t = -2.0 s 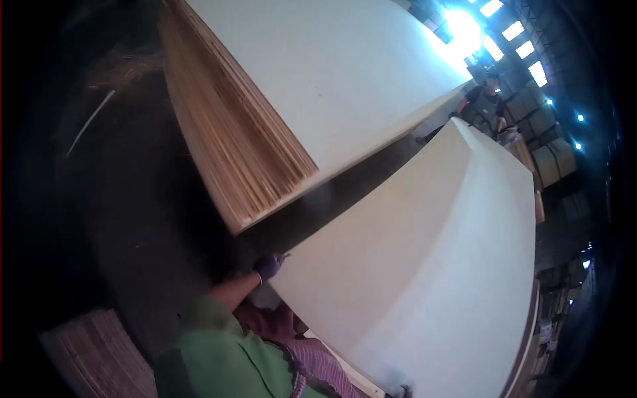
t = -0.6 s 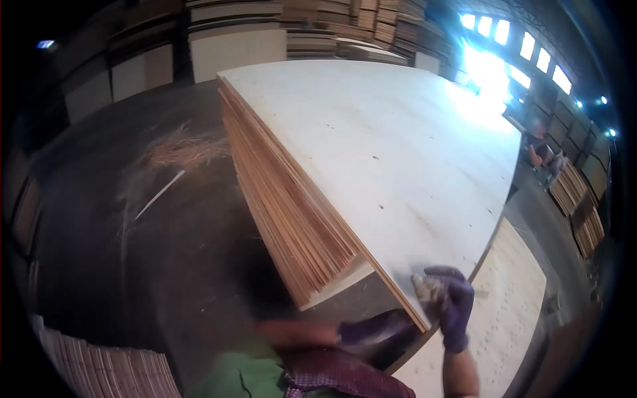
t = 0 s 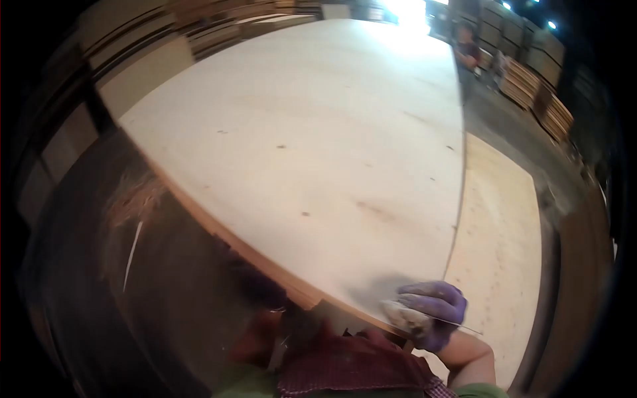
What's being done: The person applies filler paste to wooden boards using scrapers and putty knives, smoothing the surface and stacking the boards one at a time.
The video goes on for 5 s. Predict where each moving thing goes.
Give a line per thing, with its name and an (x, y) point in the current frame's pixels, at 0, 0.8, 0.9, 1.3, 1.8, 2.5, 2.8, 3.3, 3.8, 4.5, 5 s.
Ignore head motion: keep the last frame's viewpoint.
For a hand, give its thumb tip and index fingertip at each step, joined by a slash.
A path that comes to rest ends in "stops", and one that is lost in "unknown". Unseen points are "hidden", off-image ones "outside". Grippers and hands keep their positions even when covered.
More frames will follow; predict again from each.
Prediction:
putty knife with filler paste: (413, 317) (379, 270) (406, 267) (448, 319) (482, 271) (402, 120) (437, 134) (415, 75) (457, 101) (486, 208) (484, 327)
narrow metal scraper: hidden hidden hidden (435, 326) (489, 287) (334, 106) (330, 102) (355, 83) (372, 70) (474, 208) hidden
pale plywood sheet: (323, 149) (326, 171) (326, 171) (326, 171) (326, 171) (326, 171) (326, 171) (326, 171) (326, 171) (326, 171) hidden
left hand: (246, 251)/(240, 239) (259, 310)/(244, 294) (308, 349)/(308, 324) (450, 338)/(454, 290) (498, 293)/(498, 270) (333, 116)/(326, 120) (329, 107)/(320, 111) (438, 128)/(436, 125) (371, 71)/(367, 73) (472, 207)/(469, 199) (496, 330)/(498, 314)
right hand: (401, 321)/(398, 305) (370, 270)/(365, 253) (402, 282)/(394, 272) (438, 333)/(444, 311) (489, 271)/(475, 269) (406, 114)/(397, 112) (437, 126)/(431, 123) (418, 73)/(413, 71) (459, 101)/(456, 98) (489, 210)/(482, 209) (482, 332)/(483, 323)

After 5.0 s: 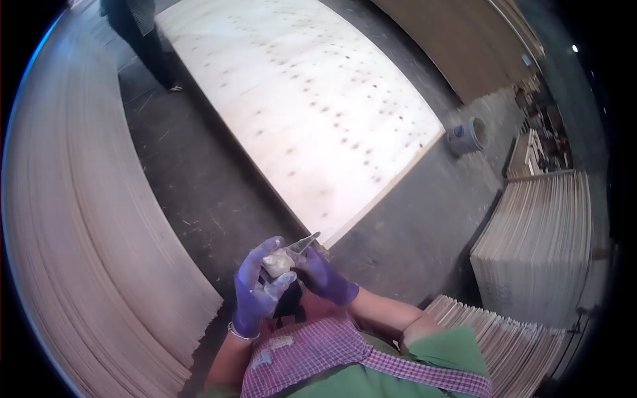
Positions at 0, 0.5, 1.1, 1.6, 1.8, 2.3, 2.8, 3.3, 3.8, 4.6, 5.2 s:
putty knife with filler paste: (287, 256) (426, 214) (433, 148) (422, 150) (430, 151) (405, 119) (409, 114) (378, 83) (369, 63) (386, 76) (386, 75)
narrow metal scraper: hidden hidden (407, 144) (427, 135) (419, 126) (395, 102) (354, 84) (342, 79) (340, 79) (340, 80) (388, 98)
left hand: (296, 275)/(275, 244) (399, 208)/(393, 194) (405, 145)/(404, 146) (424, 134)/(425, 134) (414, 154)/(416, 156) (392, 104)/(392, 104) (355, 89)/(353, 89) (343, 84)/(342, 82) (341, 83)/(340, 82) (342, 84)/(340, 82) (382, 98)/(381, 97)
right hand: (291, 267)/(279, 253) (430, 215)/(421, 210) (434, 147)/(432, 146) (424, 151)/(422, 149) (430, 151)/(427, 149) (406, 119)/(405, 118) (409, 116)/(407, 114) (380, 84)/(379, 80) (370, 63)/(367, 61) (388, 74)/(386, 75) (388, 75)/(386, 74)

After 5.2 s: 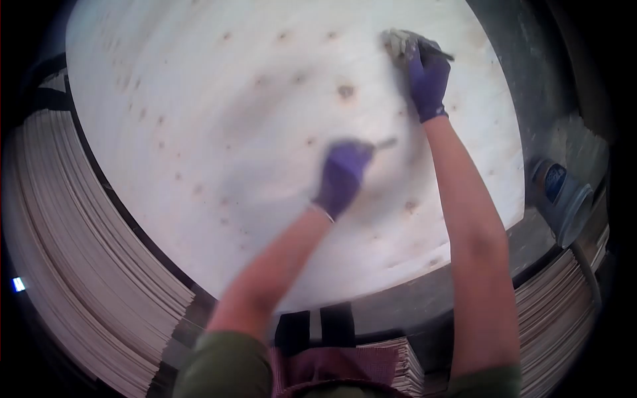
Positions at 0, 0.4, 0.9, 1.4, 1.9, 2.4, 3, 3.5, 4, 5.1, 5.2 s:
putty knife with filler paste: (404, 45) (454, 152) (416, 220) (413, 324) (297, 370) (186, 368) (260, 363) (275, 368) (227, 345) hidden hidden
narrow metal scraper: (384, 144) (394, 161) (396, 168) (426, 216) (257, 357) (176, 366) hidden hidden hidden hidden hidden
pale plywood sheet: (279, 99) (279, 99) (279, 99) (279, 99) (279, 99) (279, 99) (279, 99) (202, 315) (128, 318) outside outside
left hand: (358, 142)/(361, 135) (374, 175)/(382, 165) (376, 177)/(385, 171) (403, 222)/(409, 218) (270, 361)/(277, 356) (175, 369)/(181, 362) (238, 348)/(238, 340) (230, 352)/(230, 348) (154, 367)/(153, 363) (158, 351)/(160, 348) (158, 345)/(159, 345)
right hand: (410, 43)/(404, 38) (448, 160)/(444, 149) (420, 225)/(419, 215) (406, 328)/(412, 317) (297, 374)/(297, 363) (189, 372)/(185, 367) (259, 366)/(257, 362) (273, 369)/(274, 363) (228, 346)/(225, 342) outside outside

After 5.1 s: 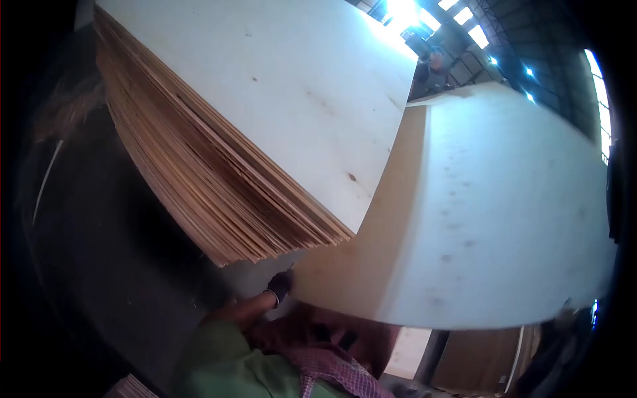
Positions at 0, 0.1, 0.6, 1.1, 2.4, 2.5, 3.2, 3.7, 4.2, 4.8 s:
putty knife with filler paste: hidden hidden (572, 193) (438, 236) (369, 311) (358, 334) (389, 325) (394, 273) (388, 271) (383, 295)
narrow metal scraper: hidden hidden hidden hidden hidden hidden (357, 286) (392, 259) (392, 259) (387, 276)
pale plywood sheet: (468, 209) (479, 187) (400, 87) (415, 76) hidden hidden hidden hidden hidden hidden
left hand: (293, 275)/(294, 277) (292, 272)/(299, 276) (422, 282)/(424, 290) (239, 238)/(243, 220) (249, 308)/(250, 305) (281, 325)/(283, 325) (357, 288)/(354, 288) (390, 259)/(390, 258) stops
right hand: (502, 257)/(506, 234) (538, 210)/(542, 183) (555, 206)/(563, 185) (447, 240)/(430, 227) (371, 315)/(366, 305) (357, 340)/(356, 331) (390, 326)/(387, 323) (396, 274)/(394, 272) (388, 272)/(388, 270) (384, 296)/(386, 294)

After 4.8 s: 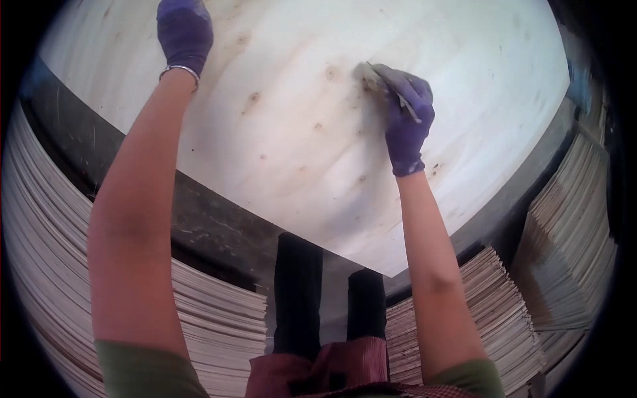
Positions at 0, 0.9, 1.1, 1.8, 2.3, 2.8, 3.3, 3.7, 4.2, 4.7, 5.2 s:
putty knife with filler paste: (380, 83) (435, 176) (429, 181) (476, 217) (470, 269) (436, 314) (430, 311) (462, 306) (432, 337) (468, 341) hidden
narrow metal scraper: (284, 11) (403, 110) (401, 109) (473, 171) (452, 257) (413, 336) hidden hidden hidden outside outside
pale plywood sheet: (314, 95) (314, 95) (314, 95) (314, 95) (314, 95) (314, 95) (414, 208) (334, 285) (187, 395) outside hidden
left hand: outside (386, 124)/(393, 116) (386, 122)/(391, 112) (465, 180)/(466, 175) (430, 268)/(429, 267) (431, 332)/(437, 313) (400, 271)/(395, 263) (358, 343)/(358, 337) outside outside outside/(284, 394)
right hand: (389, 85)/(386, 66) (438, 178)/(441, 170) (430, 189)/(432, 180) (474, 219)/(477, 214) (465, 272)/(465, 264) (428, 322)/(431, 313) (421, 313)/(419, 308) (453, 311)/(453, 301) (422, 336)/(426, 341) (456, 342)/(457, 339) unknown

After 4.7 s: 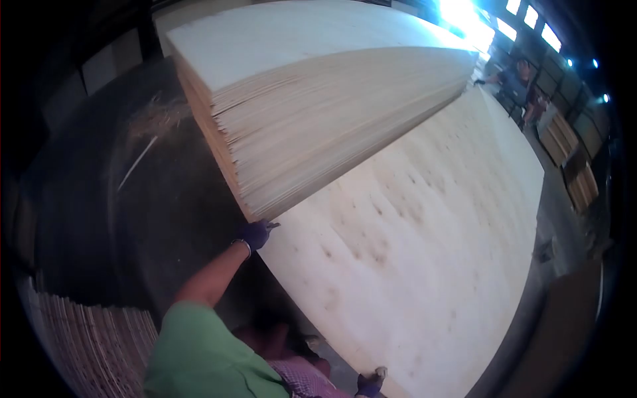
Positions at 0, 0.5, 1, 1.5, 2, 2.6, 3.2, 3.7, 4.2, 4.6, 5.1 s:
putty knife with filler paste: (379, 374) outside hidden (319, 26) (246, 90) (221, 67) (410, 49) (379, 31) (437, 42) (430, 42) (447, 51)
narrow metal scraper: (273, 225) (303, 247) hidden hidden hidden hidden (253, 39) (331, 8) (383, 23) (409, 35) (434, 49)
pale plywood sheet: (423, 229) (486, 204) (482, 60) (305, 44) (298, 56) (304, 45) stops
left hand: (271, 229)/(270, 227) (297, 251)/(295, 257) (300, 257)/(303, 262) (263, 116)/(251, 117) (190, 105)/(193, 100) (166, 73)/(170, 65) (251, 39)/(243, 44) (329, 14)/(327, 17) (376, 41)/(377, 39) (406, 37)/(405, 37) (429, 46)/(428, 46)
right hand: (368, 373)/(376, 369) (404, 347)/(423, 324) outside (313, 6)/(317, 27) (235, 87)/(249, 82) (214, 64)/(215, 52) (405, 60)/(401, 48) (381, 26)/(377, 27) (438, 39)/(433, 40) (431, 40)/(428, 39) (448, 50)/(445, 50)

